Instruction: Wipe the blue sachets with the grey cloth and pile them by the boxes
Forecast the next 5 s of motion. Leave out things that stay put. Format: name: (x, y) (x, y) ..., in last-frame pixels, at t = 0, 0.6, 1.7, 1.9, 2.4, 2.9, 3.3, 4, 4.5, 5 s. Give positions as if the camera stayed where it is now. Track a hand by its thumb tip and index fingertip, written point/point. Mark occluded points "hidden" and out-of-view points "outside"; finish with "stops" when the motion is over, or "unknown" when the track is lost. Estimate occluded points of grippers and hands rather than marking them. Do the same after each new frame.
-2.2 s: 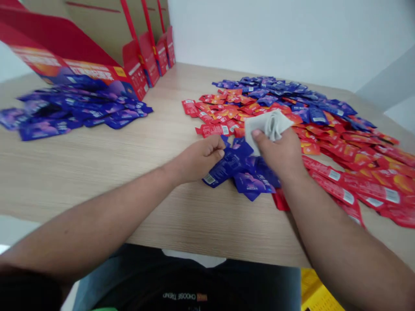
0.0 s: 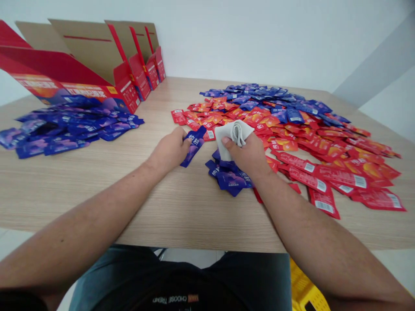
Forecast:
grey cloth: (233, 136) (218, 151) (217, 153) (211, 161) (219, 150) (217, 150) (218, 152) (222, 145) (211, 160) (204, 168)
blue sachet: (193, 145) (201, 170) (203, 169) (202, 169) (202, 167) (201, 167) (202, 168) (202, 174) (205, 154) (199, 143)
left hand: (190, 142)/(187, 143) (203, 157)/(198, 160) (203, 156)/(197, 160) (203, 157)/(196, 161) (202, 157)/(196, 161) (201, 157)/(195, 161) (201, 157)/(195, 161) (201, 168)/(194, 169) (207, 156)/(196, 157) (196, 146)/(190, 148)
right hand: (223, 139)/(225, 131) (211, 156)/(210, 153) (209, 156)/(211, 154) (207, 158)/(208, 156) (211, 154)/(212, 153) (210, 155)/(210, 153) (210, 155)/(211, 153) (214, 148)/(215, 146) (205, 162)/(204, 156) (204, 172)/(203, 166)

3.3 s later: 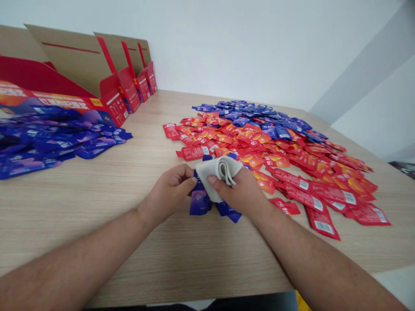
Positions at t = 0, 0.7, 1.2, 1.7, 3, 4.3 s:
grey cloth: (218, 174) (222, 167) (210, 183) (202, 191) (237, 151) (224, 169)
blue sachet: (201, 194) (202, 202) (205, 178) (197, 164) (205, 182) (199, 189)
left hand: (198, 180)/(193, 184) (200, 192)/(192, 195) (206, 180)/(194, 180) (194, 168)/(186, 169) (196, 176)/(190, 175) (200, 178)/(195, 180)
right hand: (209, 177)/(209, 174) (214, 170)/(214, 167) (204, 186)/(203, 178) (202, 196)/(201, 189) (227, 153)/(227, 149) (211, 174)/(213, 167)

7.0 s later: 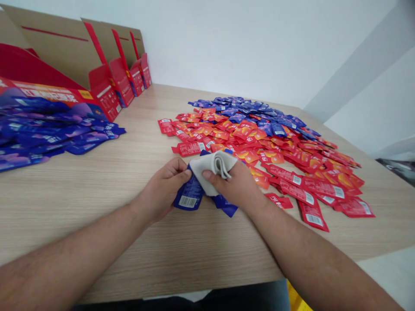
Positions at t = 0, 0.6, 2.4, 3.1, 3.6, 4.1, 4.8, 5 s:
grey cloth: (213, 168) (217, 163) (236, 147) (245, 139) (241, 140) (214, 164) (209, 178) (213, 171)
blue sachet: hidden hidden hidden (220, 162) (193, 154) (200, 171) (202, 161) (198, 167)
left hand: (196, 172)/(186, 175) (193, 172)/(185, 174) (147, 180)/(150, 178) (215, 167)/(208, 170) (189, 158)/(184, 163) (204, 175)/(193, 177) (199, 176)/(192, 178) (198, 176)/(189, 179)
right hand: (204, 170)/(208, 168) (204, 172)/(207, 169) (225, 150)/(227, 145) (238, 139)/(239, 135) (233, 142)/(235, 134) (203, 173)/(203, 166) (202, 178)/(201, 169) (202, 178)/(202, 170)

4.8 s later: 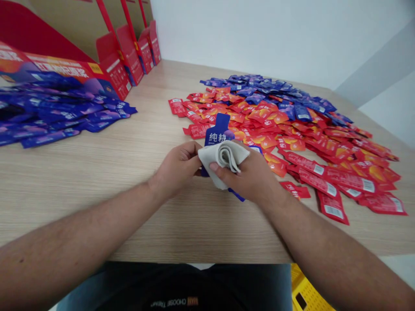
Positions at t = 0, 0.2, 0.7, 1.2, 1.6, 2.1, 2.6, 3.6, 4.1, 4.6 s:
grey cloth: (223, 159) (228, 152) (239, 139) (215, 168) (222, 157) (235, 141) (233, 147) (234, 148) (225, 155) (232, 148)
blue sachet: (216, 141) (211, 147) (210, 163) (214, 144) (209, 148) (208, 160) (207, 156) (213, 171) (209, 158) (203, 140)
left hand: (212, 157)/(205, 158) (211, 157)/(202, 160) (210, 166)/(199, 167) (207, 156)/(195, 157) (205, 155)/(195, 155) (210, 161)/(197, 161) (214, 152)/(212, 149) (213, 163)/(202, 166) (209, 154)/(198, 156) (201, 145)/(194, 145)
right hand: (216, 158)/(215, 150) (216, 158)/(216, 150) (224, 146)/(227, 140) (208, 170)/(211, 163) (208, 169)/(210, 160) (224, 145)/(228, 140) (220, 150)/(219, 143) (221, 150)/(224, 144) (213, 160)/(214, 154) (214, 159)/(216, 152)

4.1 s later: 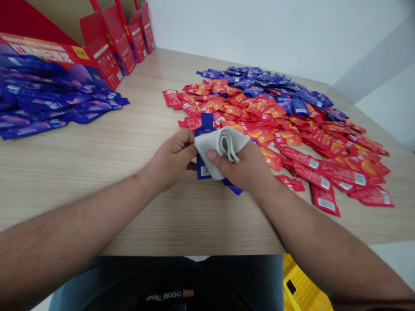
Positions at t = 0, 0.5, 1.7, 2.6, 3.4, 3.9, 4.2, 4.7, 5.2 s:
grey cloth: (220, 148) (228, 141) (241, 134) (248, 124) (256, 112) (259, 109) (278, 101) (226, 139) (229, 141)
blue sachet: (204, 151) (198, 133) outside hidden hidden hidden hidden hidden hidden
blue sachet: hidden hidden (239, 177) (239, 177) (246, 175) (235, 181) (214, 163) (205, 162) (208, 164)
left hand: (204, 147)/(193, 150) (195, 137)/(188, 137) outside (94, 123)/(98, 121) (247, 176)/(237, 170) (238, 171)/(233, 171) (214, 153)/(209, 159) (207, 146)/(200, 149) (211, 150)/(202, 150)
right hand: (208, 153)/(210, 147) (209, 152)/(212, 145) (228, 135)/(232, 139) (235, 127)/(238, 124) (245, 115)/(247, 109) (248, 113)/(251, 103) (260, 106)/(266, 91) (213, 148)/(213, 142) (214, 147)/(216, 141)

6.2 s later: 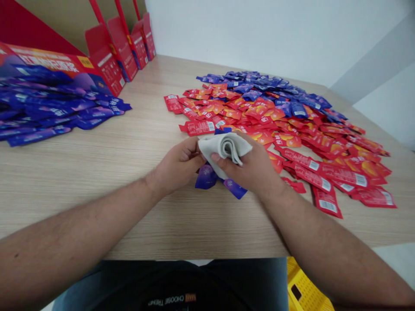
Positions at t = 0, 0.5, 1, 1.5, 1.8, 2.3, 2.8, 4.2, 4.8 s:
grey cloth: (224, 150) (227, 146) (238, 132) (232, 138) (222, 146) (222, 148) (214, 156) (224, 146) (239, 133)
blue sachet: (207, 172) (207, 172) (209, 167) (207, 166) (203, 166) (204, 155) (202, 138) (200, 151) (204, 145)
left hand: (210, 156)/(202, 158) (210, 155)/(199, 156) (211, 159)/(200, 162) (207, 154)/(200, 157) (204, 150)/(199, 153) (209, 147)/(197, 148) (200, 143)/(192, 144) (200, 143)/(191, 144) (200, 140)/(194, 143)
right hand: (215, 148)/(217, 142) (216, 147)/(218, 140) (224, 138)/(226, 132) (221, 142)/(222, 134) (216, 147)/(220, 140) (206, 159)/(206, 152) (204, 167)/(206, 159) (206, 158)/(207, 149) (229, 133)/(225, 129)

